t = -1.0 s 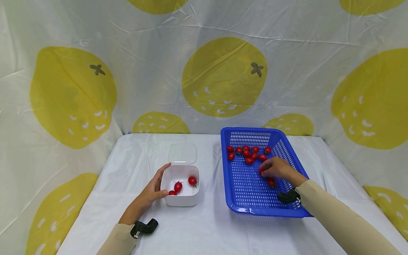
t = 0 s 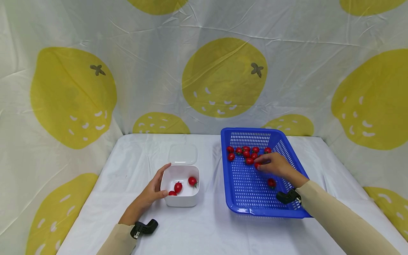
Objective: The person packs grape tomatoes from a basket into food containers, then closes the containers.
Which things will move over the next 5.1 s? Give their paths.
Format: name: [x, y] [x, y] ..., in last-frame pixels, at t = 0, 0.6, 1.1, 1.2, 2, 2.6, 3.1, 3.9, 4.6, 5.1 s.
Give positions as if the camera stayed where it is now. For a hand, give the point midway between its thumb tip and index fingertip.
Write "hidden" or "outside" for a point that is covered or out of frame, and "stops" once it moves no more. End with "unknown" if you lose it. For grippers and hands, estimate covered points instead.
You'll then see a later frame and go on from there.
red grape tomato: [258, 166] [248, 159] [239, 154] [237, 154] [214, 156] [201, 163] [198, 168] [197, 170] [181, 195] hidden
right hand: [261, 166] [253, 158] [242, 154] [240, 154] [217, 156] [204, 163] [202, 169] stops

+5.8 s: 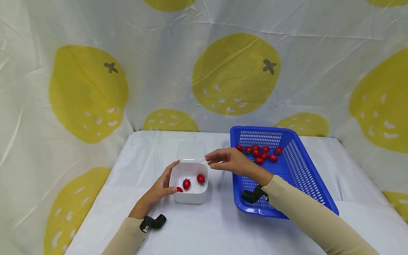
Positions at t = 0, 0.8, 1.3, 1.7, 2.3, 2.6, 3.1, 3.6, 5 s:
right hand: [212, 163] [237, 153] [245, 149] [253, 148] [260, 150] [261, 153] [261, 156] [260, 160] [259, 160]

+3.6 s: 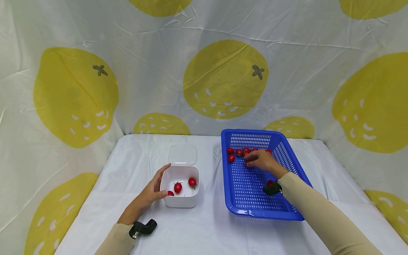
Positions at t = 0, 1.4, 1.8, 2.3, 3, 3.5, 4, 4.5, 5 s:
red grape tomato with green stem: [249, 164] [246, 162] [245, 158] [245, 152] [236, 149] [224, 151] [210, 159] [203, 166] [199, 170]
right hand: [250, 162] [249, 162] [248, 158] [247, 152] [238, 148] [226, 151] [213, 158] [205, 165] [200, 171]

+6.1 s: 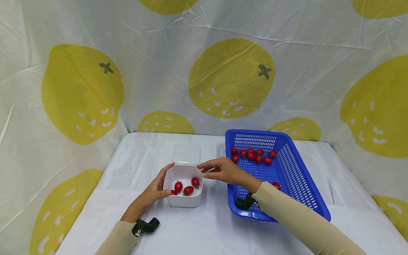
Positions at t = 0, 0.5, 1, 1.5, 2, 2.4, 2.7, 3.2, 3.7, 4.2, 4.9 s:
right hand: [205, 172] [205, 172] [205, 170] [212, 167] [220, 163] [228, 158] [235, 154] [246, 151] [254, 151] [259, 151] [262, 154]

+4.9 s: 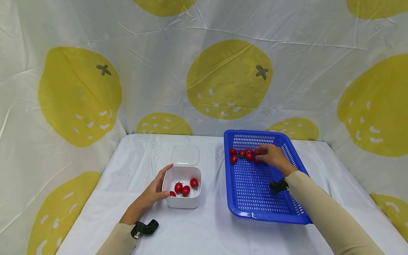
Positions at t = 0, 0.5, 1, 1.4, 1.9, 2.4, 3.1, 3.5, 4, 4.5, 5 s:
red grape tomato with green stem: [257, 160] [257, 160] [257, 160] [257, 159] [256, 159] [255, 156] [251, 152] [246, 150] [238, 147] [226, 149] [217, 152]
right hand: [261, 154] [260, 157] [259, 161] [259, 161] [259, 160] [259, 156] [255, 154] [250, 151] [240, 148] [229, 150] [220, 152]

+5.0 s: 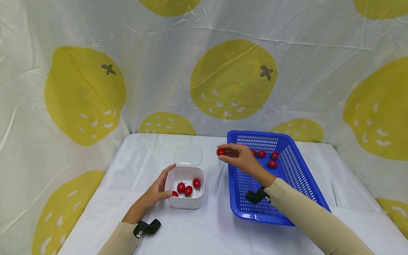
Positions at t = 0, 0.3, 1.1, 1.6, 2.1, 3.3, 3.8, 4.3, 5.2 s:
red grape tomato with green stem: [221, 152] [214, 157] [205, 169] [202, 177] [199, 181] [197, 194] stops
right hand: [223, 153] [216, 158] [208, 170] [204, 179] [204, 181] [204, 179] [205, 177] [216, 169] [233, 151]

